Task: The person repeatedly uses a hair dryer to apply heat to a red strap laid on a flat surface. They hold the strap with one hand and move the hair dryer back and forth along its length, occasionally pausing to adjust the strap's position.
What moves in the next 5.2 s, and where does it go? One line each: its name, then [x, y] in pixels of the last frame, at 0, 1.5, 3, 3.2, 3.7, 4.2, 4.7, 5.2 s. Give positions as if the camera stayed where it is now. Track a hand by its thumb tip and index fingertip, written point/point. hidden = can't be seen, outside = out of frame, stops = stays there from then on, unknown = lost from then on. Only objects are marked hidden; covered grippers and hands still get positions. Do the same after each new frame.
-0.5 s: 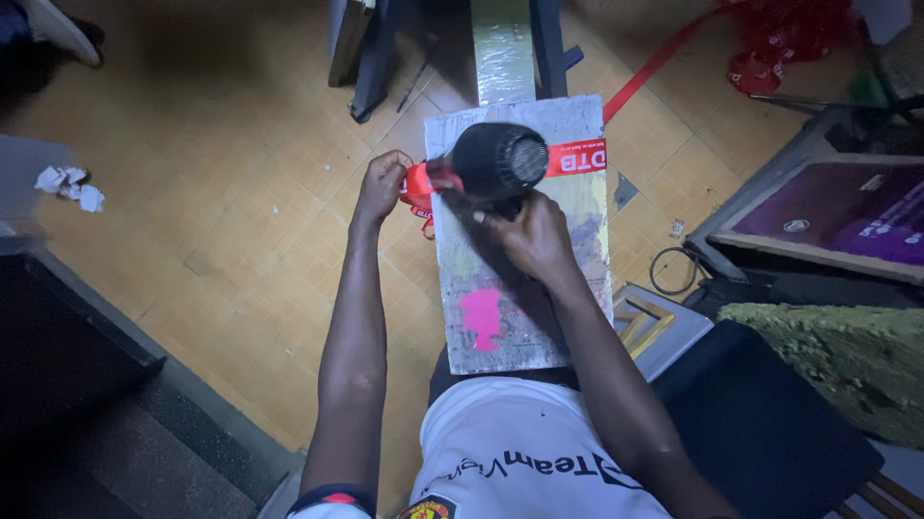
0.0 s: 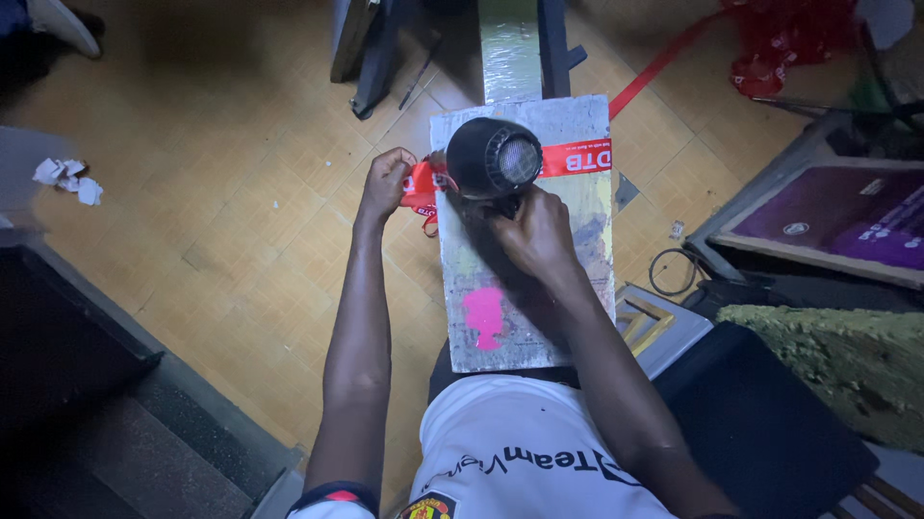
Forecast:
black hair dryer: [492, 160] [568, 159] [679, 160] [675, 167] [681, 150] [649, 169] [592, 152] [539, 165]
red printed strap: [566, 159] [487, 171] [520, 166] [522, 167] [523, 165] [519, 167] [499, 170] [471, 176]
right hand: [494, 216]/[505, 207] [564, 206]/[573, 206] [657, 211]/[670, 219] [648, 218]/[666, 223] [649, 202]/[661, 213] [624, 213]/[647, 223] [584, 207]/[598, 207] [536, 211]/[551, 207]

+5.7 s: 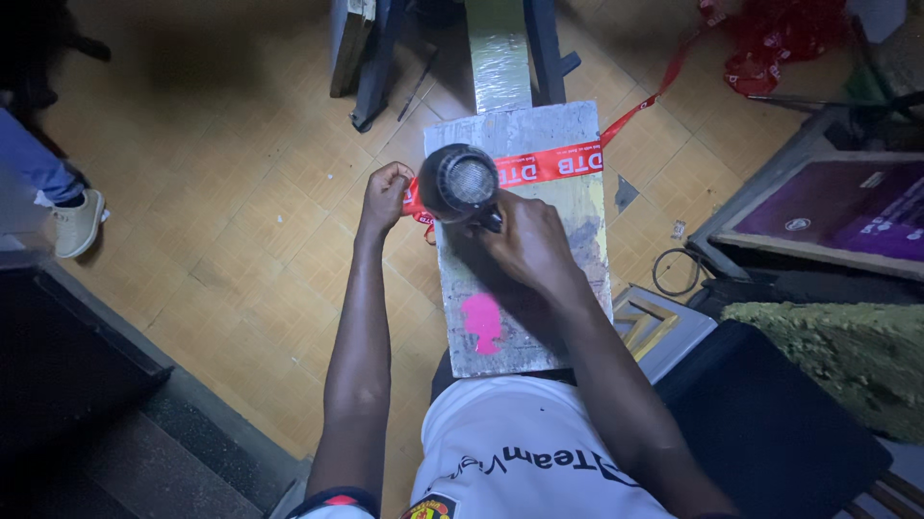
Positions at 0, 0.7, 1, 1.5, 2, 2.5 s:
black hair dryer: [459, 185] [454, 183] [548, 171] [658, 161] [631, 166] [489, 165]
red printed strap: [523, 169] [518, 170] [481, 179] [514, 173] [510, 172] [543, 164]
right hand: [479, 230]/[485, 217] [476, 230]/[480, 212] [557, 221]/[562, 211] [630, 208]/[645, 211] [603, 215]/[623, 222] [503, 217]/[507, 202]

